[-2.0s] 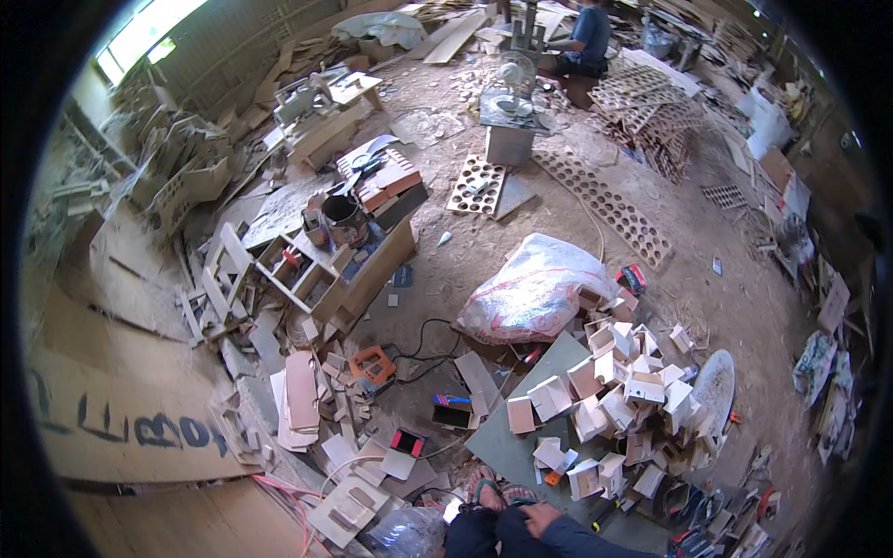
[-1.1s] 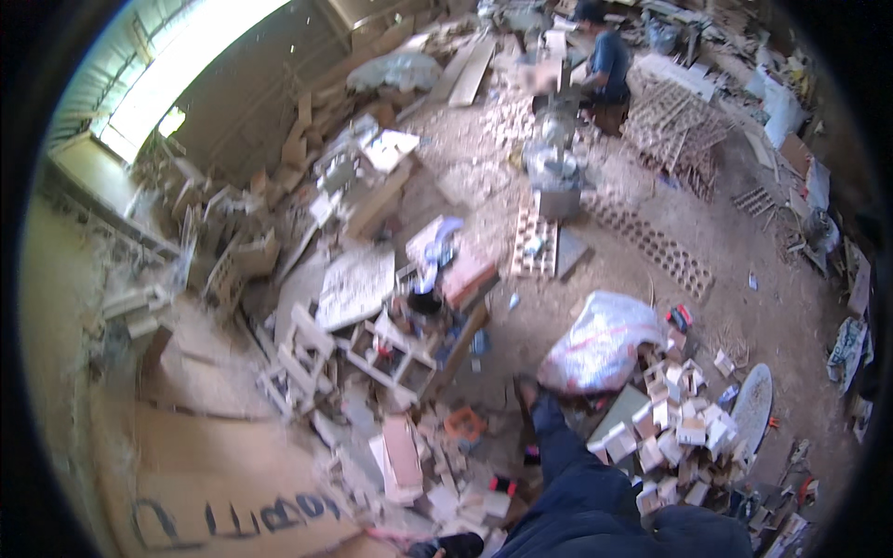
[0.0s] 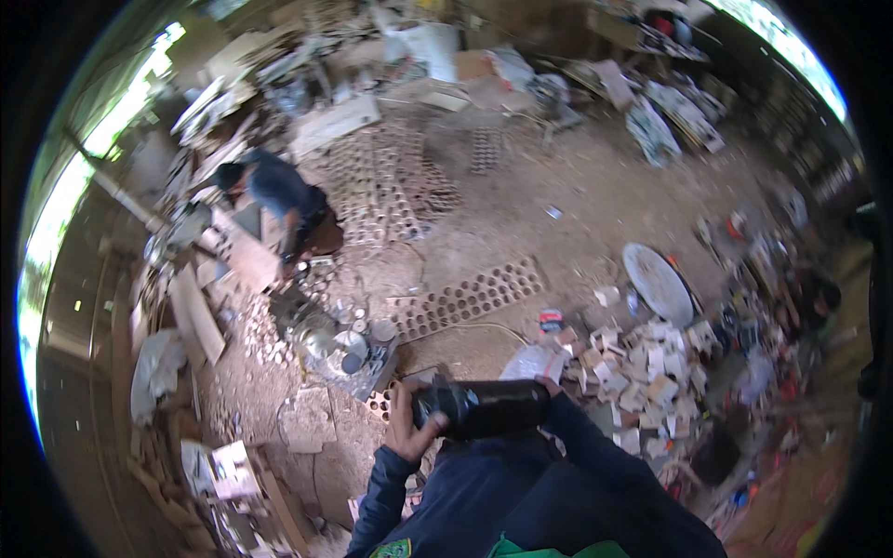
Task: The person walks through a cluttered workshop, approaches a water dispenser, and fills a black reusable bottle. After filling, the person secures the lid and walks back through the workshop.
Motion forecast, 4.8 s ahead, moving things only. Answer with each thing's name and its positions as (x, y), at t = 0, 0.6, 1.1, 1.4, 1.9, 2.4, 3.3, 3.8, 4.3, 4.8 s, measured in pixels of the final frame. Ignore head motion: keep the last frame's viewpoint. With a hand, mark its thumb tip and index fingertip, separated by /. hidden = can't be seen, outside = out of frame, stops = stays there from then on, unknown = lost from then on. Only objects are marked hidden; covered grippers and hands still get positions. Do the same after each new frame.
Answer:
black reusable bottle: (494, 407) (513, 230) (574, 179) (607, 150) (664, 126) (701, 107) (743, 113) (763, 121) (772, 114) (783, 120)
black bottle lid with loop handle: (427, 406) (465, 188) (547, 145) (591, 120) (651, 106) (682, 88) (735, 94) (758, 106) (769, 103) (778, 108)
left hand: (448, 418)/(425, 388) (467, 180)/(479, 169) (559, 131)/(564, 127) (595, 112)/(606, 106) (664, 96)/(667, 95) (693, 80)/(690, 80) (739, 90)/(737, 93) (755, 106)/(756, 113) (779, 103)/(778, 102) (781, 108)/(779, 107)
right hand: (536, 374)/(517, 384) (552, 250)/(540, 247) (595, 210)/(600, 211) (627, 184)/(619, 182) (681, 155)/(673, 154) (714, 133)/(709, 131) (753, 130)/(747, 126) (770, 121)/(774, 127) (772, 125)/(766, 122) (785, 124)/(786, 127)

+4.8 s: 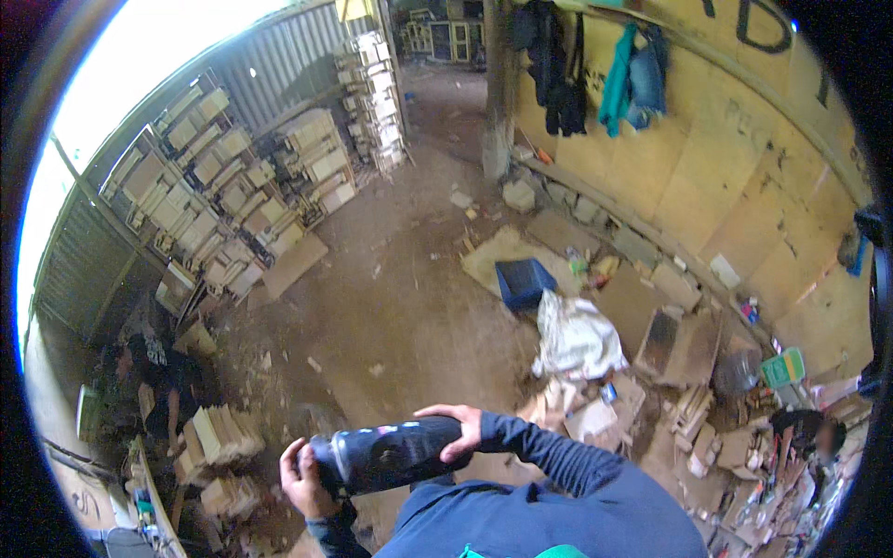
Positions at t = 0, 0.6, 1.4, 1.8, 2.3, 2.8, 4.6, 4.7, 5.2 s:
black reusable bottle: (399, 453) (362, 211) (387, 115) (414, 90) (463, 62) (523, 53) (759, 165) (769, 174) (804, 208)
black bottle lid with loop handle: (320, 466) (318, 200) (367, 112) (395, 82) (462, 57) (529, 51) (760, 164) (770, 174) (803, 206)
left hand: (307, 446)/(295, 436) (309, 191)/(310, 182) (362, 91)/(369, 85) (397, 75)/(398, 77) (460, 47)/(469, 49) (520, 43)/(538, 46) (763, 161)/(765, 168) (773, 169)/(775, 176) (803, 198)/(807, 205)
right hand: (443, 462)/(416, 416) (391, 229)/(391, 223) (423, 135)/(417, 142) (423, 98)/(433, 104) (461, 71)/(469, 78) (516, 57)/(531, 65) (751, 165)/(767, 173) (760, 173)/(776, 183) (797, 208)/(808, 217)

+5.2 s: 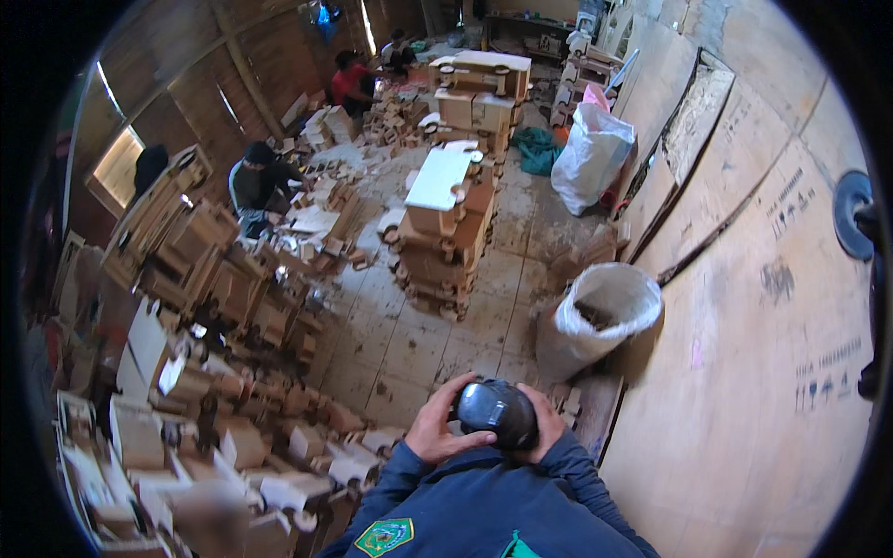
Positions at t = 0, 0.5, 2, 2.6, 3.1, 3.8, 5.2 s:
black reusable bottle: (516, 423) (558, 242) (539, 70) (504, 46) (493, 31) (506, 26) (556, 20)
black bottle lid with loop handle: (488, 412) (528, 235) (529, 71) (496, 46) (485, 28) (492, 10) (534, 13)
left hand: (494, 439)/(470, 375) (541, 246)/(515, 210) (537, 67)/(523, 59) (501, 43)/(488, 38) (485, 29)/(482, 26) (493, 9)/(492, 11) (535, 14)/(535, 12)
right hand: (505, 447)/(522, 387) (549, 269)/(562, 224) (547, 84)/(529, 70) (507, 57)/(504, 46) (490, 38)/(492, 31) (501, 28)/(514, 24) (552, 19)/(564, 20)

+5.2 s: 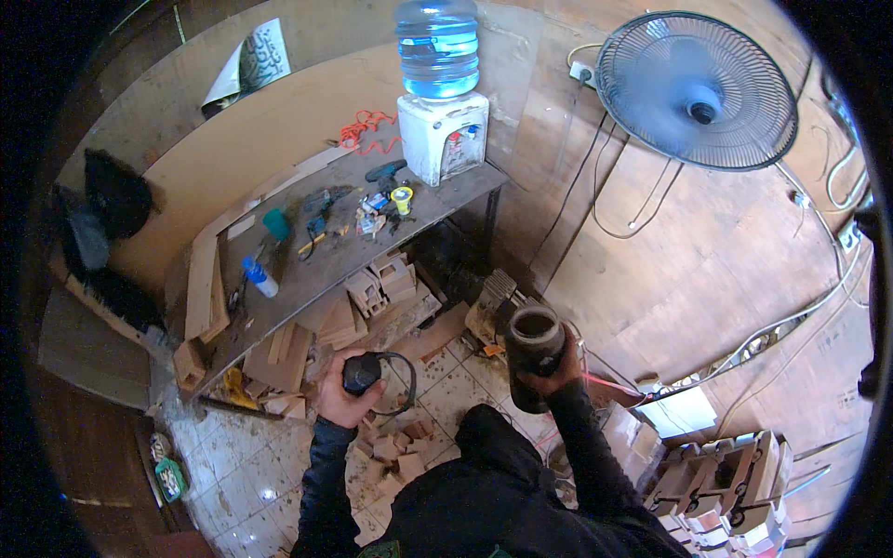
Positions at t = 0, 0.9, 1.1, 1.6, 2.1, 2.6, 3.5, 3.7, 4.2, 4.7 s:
black reusable bottle: (534, 360) (480, 176) (483, 178) (483, 180) (482, 171) (484, 171) (488, 172) (490, 170) (491, 168) (498, 177)
left hand: (380, 384)/(361, 357) (480, 175)/(469, 141) (478, 174)/(470, 141) (475, 182)/(474, 150) (471, 184)/(474, 148) (461, 187)/(467, 153) (474, 185)/(469, 154) (478, 180)/(469, 152) (479, 176)/(466, 153) (482, 174)/(469, 154)
right hand: (517, 373)/(556, 316) (467, 190)/(494, 170) (469, 192)/(496, 170) (471, 193)/(499, 172) (468, 181)/(499, 164) (475, 187)/(498, 159) (479, 180)/(500, 157) (478, 176)/(498, 153) (484, 154)/(491, 156) (499, 161)/(496, 166)

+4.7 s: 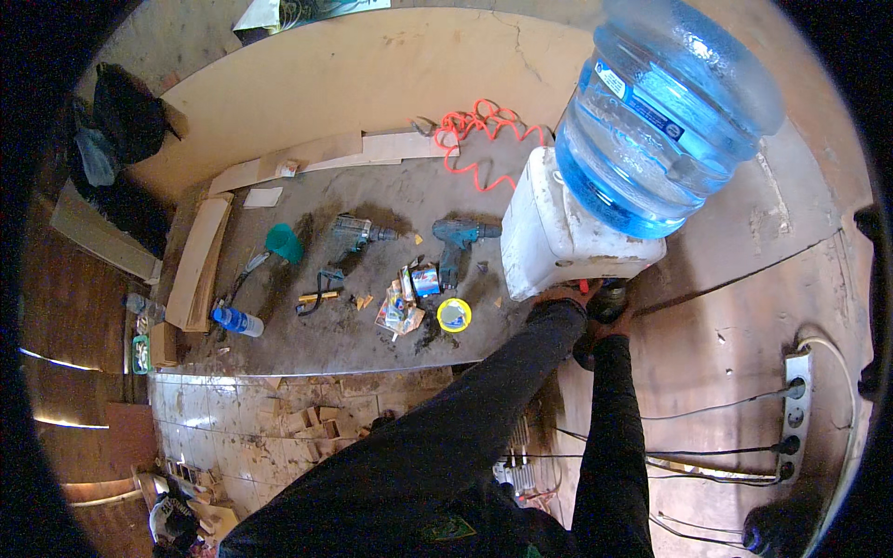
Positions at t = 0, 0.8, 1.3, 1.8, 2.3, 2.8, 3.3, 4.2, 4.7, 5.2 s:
right hand: (619, 295)/(613, 289) (596, 301)/(625, 289) (597, 301)/(623, 294) (599, 303)/(625, 292) (578, 318)/(621, 290) (579, 318)/(623, 293) (578, 317)/(620, 288) (581, 314)/(628, 291) (578, 310)/(631, 287) (576, 312)/(625, 292)

